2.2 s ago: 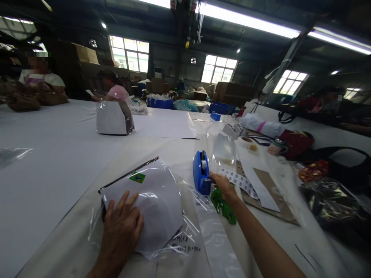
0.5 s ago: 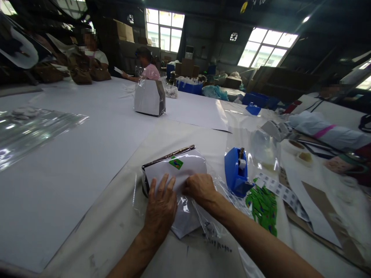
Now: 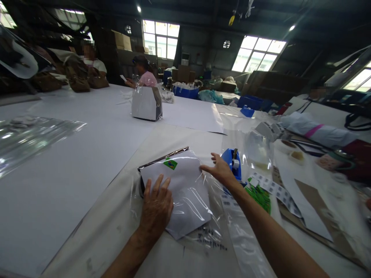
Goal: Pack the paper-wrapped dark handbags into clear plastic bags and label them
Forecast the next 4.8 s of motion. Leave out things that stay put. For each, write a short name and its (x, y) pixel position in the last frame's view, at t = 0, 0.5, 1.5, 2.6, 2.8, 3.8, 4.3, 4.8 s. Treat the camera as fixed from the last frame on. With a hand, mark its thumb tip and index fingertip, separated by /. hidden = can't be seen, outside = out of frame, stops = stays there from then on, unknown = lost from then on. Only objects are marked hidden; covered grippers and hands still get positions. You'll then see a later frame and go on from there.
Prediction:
paper-wrapped dark handbag in clear plastic bag: (176, 192) (161, 193) (161, 192) (158, 192) (159, 191) (161, 191) (157, 190) (158, 191)
left hand: (172, 197)/(173, 194) (142, 185)/(148, 186) (150, 218)/(156, 218) (150, 227)/(147, 237) (149, 222)/(146, 231) (144, 216)/(147, 221) stops
right hand: (201, 167)/(210, 155) (190, 214)/(192, 212) (201, 237)/(191, 230) (174, 201)/(173, 206) (172, 200)/(171, 203) (224, 191)/(226, 185) (239, 173)/(237, 176) (246, 194)/(248, 200)

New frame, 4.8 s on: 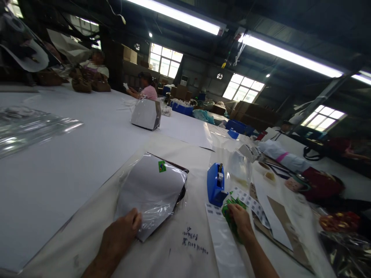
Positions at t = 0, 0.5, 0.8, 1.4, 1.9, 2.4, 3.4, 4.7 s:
left hand: (137, 213)/(137, 223) (139, 214)/(140, 219) (139, 215)/(141, 216) (139, 213)/(141, 217) (131, 226)/(128, 240) (134, 222)/(133, 236) (134, 225)/(132, 235) (132, 226)/(132, 236)
right hand: (228, 202)/(230, 209) (151, 203)/(151, 206) (153, 197)/(151, 197) (152, 189)/(151, 170) (153, 192)/(155, 166) (229, 182)/(229, 188) (217, 205)/(218, 211) (138, 246)/(137, 214)

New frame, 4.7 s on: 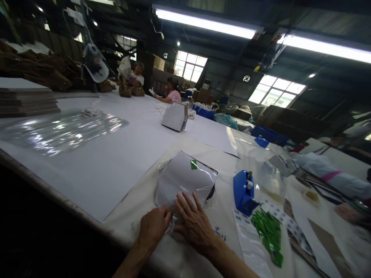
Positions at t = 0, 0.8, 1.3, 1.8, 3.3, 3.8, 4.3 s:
paper-wrapped dark handbag in clear plastic bag: (185, 185) (177, 189) (177, 194) (180, 197) hidden (174, 195) (174, 197)
left hand: (168, 211)/(167, 219) (152, 185)/(146, 195) (199, 219)/(208, 210) (198, 232)/(195, 234) unknown
right hand: (173, 228)/(173, 201) (216, 194)/(208, 191) (203, 239)/(203, 230) (204, 233)/(201, 236) (254, 188)/(251, 191) (251, 205)/(253, 212) (188, 218)/(192, 213)

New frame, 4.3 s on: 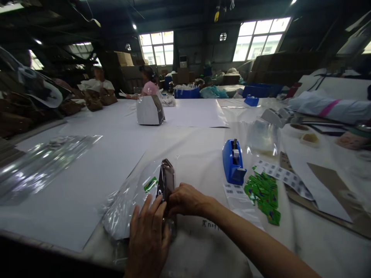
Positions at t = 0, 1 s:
paper-wrapped dark handbag in clear plastic bag: (144, 205) (151, 195)
left hand: (163, 218)/(166, 203) (165, 174)/(162, 158)
right hand: (169, 217)/(173, 210) (176, 159)/(177, 153)

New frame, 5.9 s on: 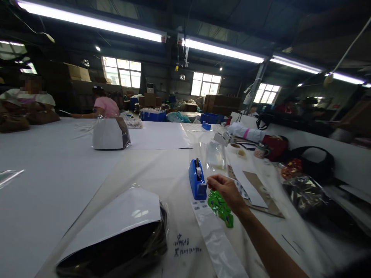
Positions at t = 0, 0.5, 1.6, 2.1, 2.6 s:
white barcode label sheet: (213, 238) (217, 231) (205, 237) outside outside
right hand: (207, 179)/(207, 183) (210, 209)/(214, 207) (213, 237)/(209, 218) (199, 253)/(194, 232) (187, 244)/(193, 251)

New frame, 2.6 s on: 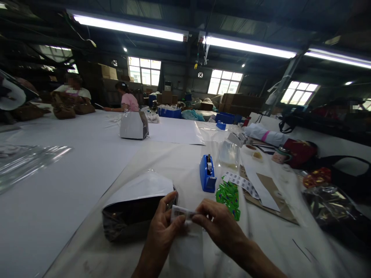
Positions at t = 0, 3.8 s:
left hand: (184, 211)/(178, 198) (149, 249)/(155, 225)
right hand: (194, 216)/(199, 222) (164, 243)/(157, 236)

